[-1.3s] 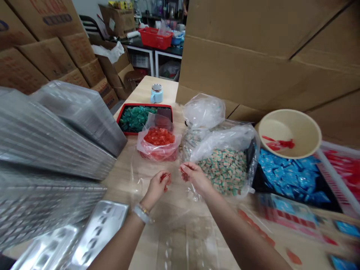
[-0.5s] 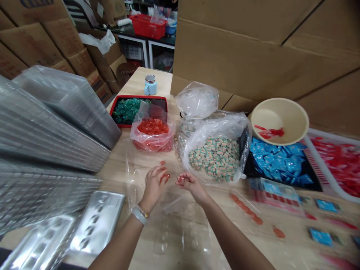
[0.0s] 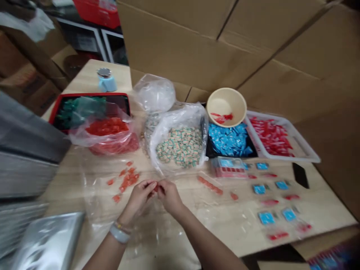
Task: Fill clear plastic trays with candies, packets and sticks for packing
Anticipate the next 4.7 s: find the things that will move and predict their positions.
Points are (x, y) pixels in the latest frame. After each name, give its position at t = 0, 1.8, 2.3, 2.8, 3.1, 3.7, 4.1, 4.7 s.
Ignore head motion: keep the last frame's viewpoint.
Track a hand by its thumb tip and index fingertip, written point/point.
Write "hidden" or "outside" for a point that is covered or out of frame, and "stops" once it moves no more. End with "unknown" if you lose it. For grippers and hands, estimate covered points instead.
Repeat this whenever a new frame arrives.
red wrapped candy: (157, 188) (234, 202) stops
small bunch of red candies: (129, 179) (146, 179) (138, 190) (138, 196) (168, 191) (260, 219) (270, 223) (277, 236)
left hand: (158, 184)/(158, 183) (146, 181)/(137, 173) (140, 186)/(135, 180) (139, 184)/(138, 179) (166, 185)/(164, 180) (242, 213)/(238, 207) (248, 212)/(245, 210) (260, 228)/(256, 231)
right hand: (159, 188)/(155, 191) (241, 207)/(238, 203) (162, 186)/(156, 184) (148, 181)/(145, 181) (166, 186)/(164, 186) (257, 215)/(253, 216) (250, 212)/(247, 209) (262, 231)/(255, 227)

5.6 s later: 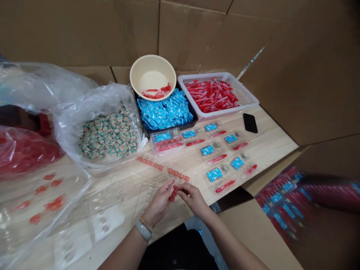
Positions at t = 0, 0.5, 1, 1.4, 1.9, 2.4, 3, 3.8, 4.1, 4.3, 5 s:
small bunch of red candies: (173, 194) (174, 199) (177, 191) (176, 190) (186, 192) hidden hidden hidden hidden hidden hidden
left hand: (176, 188)/(177, 180) (178, 195)/(182, 188) (179, 189)/(181, 192) (179, 189)/(179, 192) (185, 186)/(187, 193) (182, 185)/(182, 195) (183, 181)/(188, 177) (185, 181)/(188, 183) (133, 184)/(137, 178) (38, 218)/(43, 206) outside
right hand: (178, 191)/(174, 190) (178, 192)/(179, 195) (178, 190)/(181, 194) (181, 193)/(180, 187) (192, 192)/(189, 191) (191, 180)/(192, 183) (191, 180)/(190, 180) (187, 185)/(187, 188) (129, 180)/(135, 182) outside outside

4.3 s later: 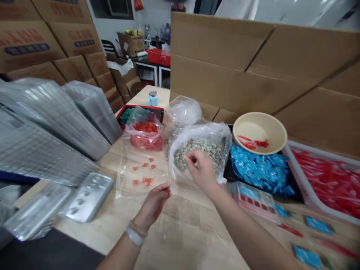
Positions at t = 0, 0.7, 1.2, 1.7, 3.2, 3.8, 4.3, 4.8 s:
few red wrapped candies: hidden hidden hidden (158, 167) (145, 152) (139, 157) (185, 186) (190, 195)
left hand: (171, 194)/(171, 186) (140, 170)/(142, 169) (187, 207)/(188, 209) (207, 218)/(204, 225) (150, 161)/(155, 158) (144, 163)/(148, 160) (187, 199)/(189, 203) (188, 202)/(191, 206)
right hand: (186, 157)/(187, 162) (150, 167)/(148, 167) (183, 205)/(184, 215) (207, 223)/(202, 218) (170, 175)/(167, 174) (158, 169)/(155, 169) (194, 214)/(193, 211) (192, 215)/(189, 208)

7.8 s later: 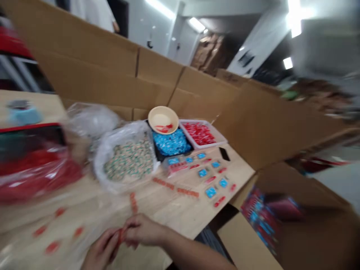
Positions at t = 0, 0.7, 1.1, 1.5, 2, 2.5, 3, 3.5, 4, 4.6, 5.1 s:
few red wrapped candies: (120, 236) (145, 239) (124, 237) (119, 243) (130, 242) (133, 234) (135, 227) (140, 235) hidden hidden hidden
red wrapped candy: hidden (77, 234) (77, 234) (77, 234) (77, 234) (77, 234) (77, 234) (77, 234) (77, 234) (73, 235) (143, 222)
left hand: (124, 235)/(125, 241) (147, 236)/(147, 238) (129, 236)/(131, 234) (121, 246)/(124, 236) (133, 246)/(137, 234) (132, 235)/(139, 224) (136, 229)/(139, 225) (140, 232)/(143, 237) (100, 235)/(102, 233) (45, 259)/(47, 257) (97, 245)/(103, 233)
right hand: (122, 238)/(124, 239) (146, 242)/(143, 239) (139, 226)/(138, 226) (135, 220)/(134, 222) (134, 243)/(133, 246) (140, 226)/(136, 228) (142, 226)/(140, 227) (141, 236)/(140, 231) (138, 227)/(133, 228) (73, 236)/(73, 236) (138, 224)/(137, 221)

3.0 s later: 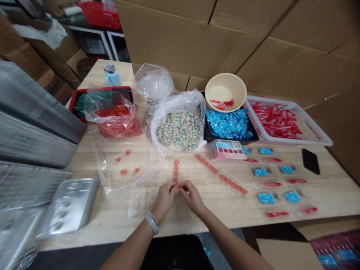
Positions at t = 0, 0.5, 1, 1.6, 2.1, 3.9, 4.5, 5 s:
few red wrapped candies: (175, 187) (180, 195) hidden hidden hidden hidden hidden hidden
clear plastic tray: (141, 202) (141, 202) (141, 202) (141, 202) (141, 202) (204, 209) (205, 210) (201, 206)
red wrapped candy: (137, 170) (137, 170) (137, 170) (134, 169) (183, 186) (207, 191) stops
cluster of red wrapped candies: (123, 156) (123, 156) (123, 156) (123, 156) (123, 156) (118, 159) (132, 153) (125, 152)
left hand: (176, 188)/(179, 186) (181, 193)/(182, 198) (151, 178)/(152, 178) (121, 174)/(122, 174) (149, 184)/(153, 178) (122, 164)/(118, 159) (134, 154)/(135, 153) (134, 152)/(133, 152)
right hand: (181, 189)/(179, 189) (181, 197)/(180, 192) (177, 188)/(172, 186) (134, 170)/(134, 170) (180, 186)/(178, 183) (206, 199)/(202, 195) (207, 198)/(204, 196) (209, 197)/(206, 195)

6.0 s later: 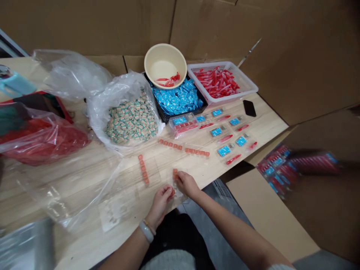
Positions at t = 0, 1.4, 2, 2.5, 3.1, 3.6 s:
clear plastic tray: (175, 186) (167, 182) (167, 180) (167, 184) stops
red wrapped candy: (175, 173) (164, 169) stops
cluster of red wrapped candies: (170, 194) (162, 189) (168, 190) (162, 176) (165, 173) (168, 176)
left hand: (174, 188)/(175, 190) (166, 184)/(166, 183) (172, 186)/(172, 184) (164, 174)/(163, 170) (168, 176)/(170, 173) (176, 176)/(177, 172)
right hand: (177, 179)/(175, 178) (169, 183)/(166, 182) (173, 191)/(169, 189) (168, 176)/(163, 173) (174, 172)/(169, 168) (176, 179)/(170, 172)

